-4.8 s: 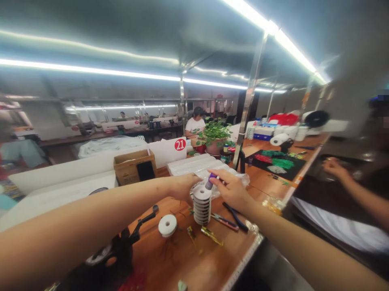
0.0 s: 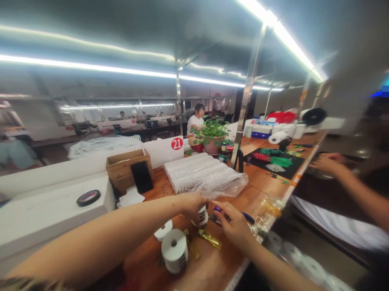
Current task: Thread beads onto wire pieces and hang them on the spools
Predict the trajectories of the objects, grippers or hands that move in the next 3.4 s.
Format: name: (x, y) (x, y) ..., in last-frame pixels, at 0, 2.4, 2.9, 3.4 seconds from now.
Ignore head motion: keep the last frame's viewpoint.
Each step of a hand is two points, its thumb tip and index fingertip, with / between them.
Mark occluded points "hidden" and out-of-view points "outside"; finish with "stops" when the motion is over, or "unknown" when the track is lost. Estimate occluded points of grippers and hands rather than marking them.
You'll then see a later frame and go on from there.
purple glue stick: (219, 213) (148, 204) stops
right hand: (217, 211)/(211, 202) (142, 202)/(146, 199) (196, 270)/(190, 233) (184, 275)/(176, 240)

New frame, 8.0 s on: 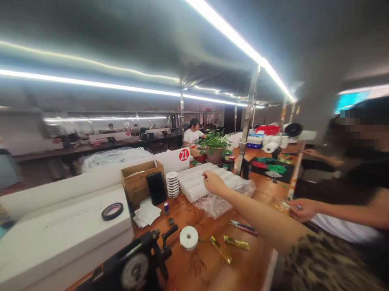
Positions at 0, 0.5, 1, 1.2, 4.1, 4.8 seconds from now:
clear plastic bag of white spools: (213, 188) (213, 185) (217, 181) (214, 180) (227, 184) (227, 184)
right hand: (202, 178)/(203, 176) (241, 189)/(239, 180) (236, 181)/(238, 179) (236, 180)/(238, 178) (247, 186)/(246, 186) (233, 194)/(239, 186)

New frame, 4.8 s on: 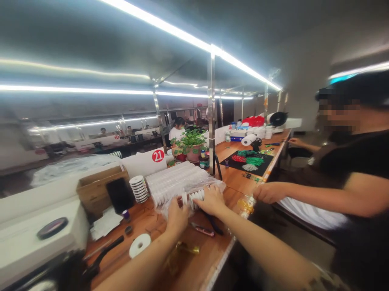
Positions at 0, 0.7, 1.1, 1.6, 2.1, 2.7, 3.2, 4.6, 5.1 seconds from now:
single white spool: (184, 200) (111, 180) outside outside stops
row of empty white spools: (199, 196) (199, 207) (199, 207) (199, 207) (197, 200) (198, 199) (203, 196) hidden hidden
left hand: (187, 205)/(184, 198) (101, 192)/(99, 183) outside (81, 212)/(82, 206) (185, 202)/(182, 200) (187, 207)/(187, 204) (192, 204)/(191, 204) unknown

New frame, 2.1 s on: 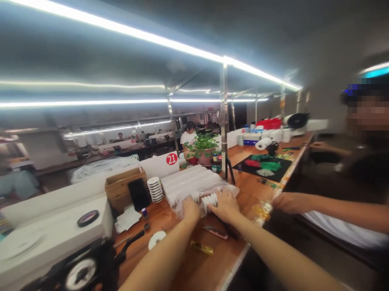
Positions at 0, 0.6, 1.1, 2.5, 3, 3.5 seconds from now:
left hand: (199, 202)/(195, 201) (200, 207)/(200, 205) (206, 205)/(205, 205) unknown
right hand: (209, 205)/(217, 191) (210, 204)/(217, 190) (229, 191)/(231, 196) unknown

